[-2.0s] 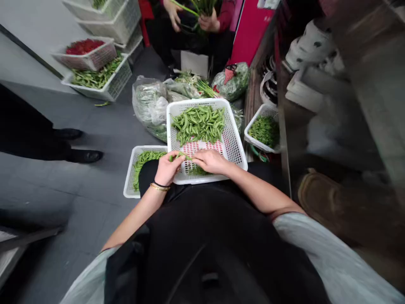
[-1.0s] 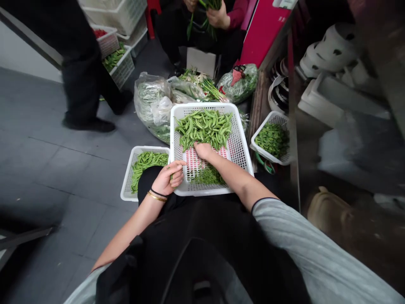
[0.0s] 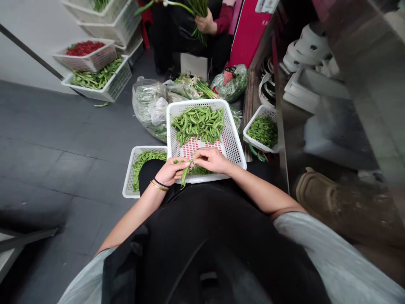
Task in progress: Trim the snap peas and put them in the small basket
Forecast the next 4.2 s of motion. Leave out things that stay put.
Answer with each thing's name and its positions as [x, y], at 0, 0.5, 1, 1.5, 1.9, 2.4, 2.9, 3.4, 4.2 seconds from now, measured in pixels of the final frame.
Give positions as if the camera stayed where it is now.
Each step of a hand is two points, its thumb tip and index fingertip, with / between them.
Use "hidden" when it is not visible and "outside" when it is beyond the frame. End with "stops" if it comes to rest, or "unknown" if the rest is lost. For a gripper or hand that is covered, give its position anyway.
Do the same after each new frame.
green snap pea pod: [185, 174] [185, 164] [183, 157] [180, 163] [169, 157] hidden hidden hidden hidden
green snap pea pod: hidden hidden hidden hidden hidden [195, 154] [187, 170] [187, 166] [184, 174]
handful of snap peas: hidden hidden hidden hidden hidden [182, 167] [176, 165] [177, 164] [177, 176]
left hand: [191, 163]/[193, 167] [185, 156]/[184, 159] [180, 154]/[178, 154] [183, 155]/[180, 160] [167, 148]/[173, 150] [191, 156]/[191, 156] [188, 160]/[184, 163] [187, 156]/[183, 162] [189, 166]/[187, 172]
right hand: [194, 162]/[195, 163] [195, 156]/[197, 160] [192, 161]/[195, 163] [196, 156]/[197, 161] [202, 148]/[203, 147] [198, 150]/[200, 152] [193, 174]/[194, 176] [191, 169]/[193, 168] [194, 165]/[191, 156]

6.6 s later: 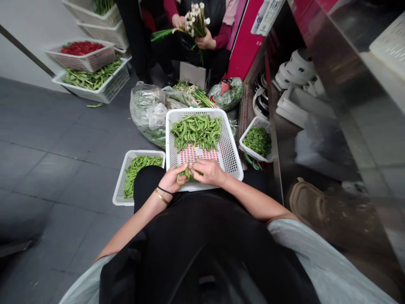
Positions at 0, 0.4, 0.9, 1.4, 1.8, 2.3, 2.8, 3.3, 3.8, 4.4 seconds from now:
green snap pea pod: [188, 172] [186, 167] [189, 184] [160, 160] hidden hidden hidden hidden hidden hidden
green snap pea pod: hidden hidden hidden hidden hidden [188, 163] [187, 176] [182, 165] [188, 187] hidden
handful of snap peas: [180, 177] [172, 167] [184, 185] [159, 159] [173, 167] [176, 162] [179, 170] [170, 168] [185, 187] [162, 168]
left hand: [188, 165]/[187, 169] [184, 162]/[181, 163] [192, 191]/[193, 189] [164, 150]/[165, 154] [184, 163]/[179, 167] [186, 158]/[181, 162] [190, 170]/[188, 172] [183, 163]/[178, 166] [196, 193]/[191, 193] [170, 164]/[169, 165]
right hand: [196, 169]/[199, 173] [192, 172]/[191, 170] [198, 188]/[203, 190] [201, 174]/[205, 173] [209, 146]/[211, 150] [191, 166]/[190, 170] [189, 165]/[189, 166] [209, 159]/[207, 161] [199, 202]/[205, 204] [190, 158]/[187, 156]

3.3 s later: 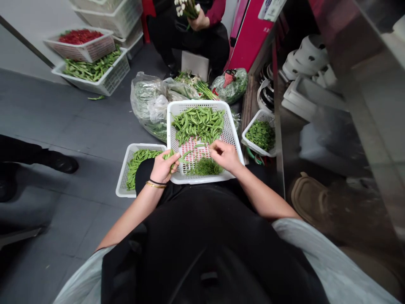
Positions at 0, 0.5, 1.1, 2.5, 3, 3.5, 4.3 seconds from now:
green snap pea pod: [182, 157] [188, 180] hidden hidden hidden hidden hidden
green snap pea pod: hidden hidden [184, 154] [190, 171] [192, 171] hidden hidden
handful of snap peas: [170, 160] [185, 180] [162, 160] [180, 169] [183, 172] [158, 159] [174, 169]
left hand: [183, 155]/[178, 158] [196, 185]/[191, 185] [170, 156]/[169, 158] [193, 166]/[189, 166] [194, 171]/[191, 171] [162, 153]/[163, 156] [187, 165]/[181, 167]
right hand: [210, 152]/[208, 153] [199, 194]/[205, 196] [190, 151]/[188, 149] [195, 177]/[198, 181] [198, 167]/[198, 167] [206, 164]/[208, 163] [200, 149]/[201, 148]

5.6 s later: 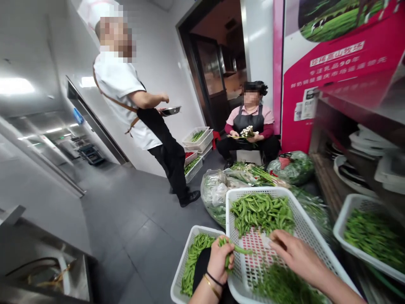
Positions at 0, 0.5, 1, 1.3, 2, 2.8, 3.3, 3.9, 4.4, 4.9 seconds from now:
green snap pea pod: [242, 250] [248, 256] [262, 266] hidden hidden hidden hidden hidden hidden hidden
green snap pea pod: hidden hidden hidden hidden hidden [254, 263] [250, 257] [256, 271] [231, 237] hidden
handful of snap peas: [225, 253] [231, 257] [259, 273] [233, 244] [244, 259] [248, 266] [239, 258] [238, 255] [226, 236] [235, 248]
left hand: [236, 243]/[229, 245] [242, 252]/[240, 253] [275, 272]/[272, 280] [240, 235]/[238, 236] [254, 252]/[251, 254] [258, 261]/[259, 262] [249, 249]/[244, 250] [249, 265]/[249, 258] [230, 228]/[229, 231] [246, 246]/[244, 243]
right hand: [269, 242]/[269, 244] [257, 258]/[267, 275] [262, 256]/[267, 262] [280, 268]/[288, 268] [277, 220]/[274, 224] [259, 252]/[262, 256] [275, 253]/[282, 262] [267, 277]/[274, 283] [284, 273]/[287, 270] [266, 244]/[273, 250]

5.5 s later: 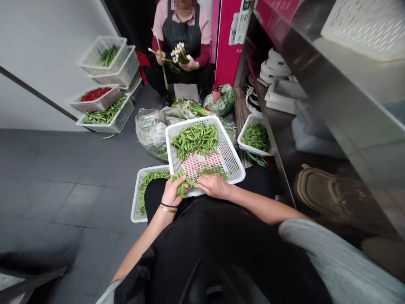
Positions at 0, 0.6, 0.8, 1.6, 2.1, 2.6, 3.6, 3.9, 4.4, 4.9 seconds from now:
green snap pea pod: [190, 182] [186, 198] [187, 191] hidden hidden hidden hidden hidden hidden hidden
handful of snap peas: [181, 184] [181, 193] [182, 190] [133, 180] hidden hidden hidden hidden hidden hidden
green snap pea pod: hidden hidden hidden hidden [202, 158] [189, 181] [193, 178] [171, 169] hidden hidden
green snap pea pod: hidden hidden hidden hidden hidden hidden hidden hidden [201, 169] [191, 185]
left hand: [188, 177]/[184, 179] [188, 189]/[190, 188] [189, 187]/[190, 186] [138, 175]/[136, 176] [136, 177]/[136, 177] [187, 179]/[188, 180] [193, 176]/[193, 183] [170, 166]/[173, 168] [189, 169]/[190, 171] [193, 179]/[194, 183]
right hand: [195, 186]/[200, 187] [213, 154]/[213, 161] [195, 182]/[195, 178] [208, 157]/[213, 158] [208, 160]/[209, 160] [195, 184]/[199, 183] [195, 176]/[198, 179] [205, 164]/[211, 164] [203, 168]/[206, 170] [192, 176]/[195, 178]

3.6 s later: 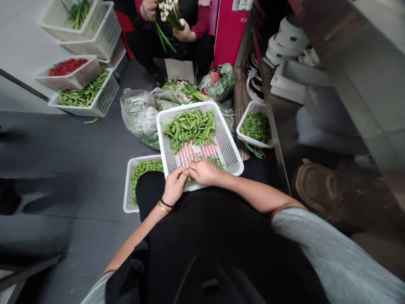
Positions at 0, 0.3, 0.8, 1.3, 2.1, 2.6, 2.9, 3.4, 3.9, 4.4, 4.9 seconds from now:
green snap pea pod: [189, 174] [162, 164] hidden hidden hidden hidden hidden hidden hidden hidden hidden
green snap pea pod: hidden hidden [197, 162] [185, 183] [186, 180] [162, 168] [166, 172] hidden hidden hidden hidden
green snap pea pod: hidden hidden hidden hidden hidden hidden hidden [188, 173] [190, 187] [180, 169] [185, 186]
left hand: [189, 172]/[188, 180] [161, 160]/[165, 163] [184, 164]/[185, 166] [188, 176]/[189, 180] [188, 181]/[185, 183] [161, 167]/[159, 170] [157, 170]/[168, 171] [186, 171]/[185, 172] [193, 181]/[192, 183] [177, 167]/[174, 169] [191, 178]/[188, 183]
right hand: [190, 172]/[193, 174] [201, 156]/[208, 156] [199, 161]/[202, 162] [188, 173]/[190, 175] [189, 178]/[194, 180] [201, 171]/[204, 169] [199, 148]/[203, 146] [192, 181]/[195, 180] [194, 176]/[197, 180] [198, 161]/[199, 157] [188, 174]/[194, 179]

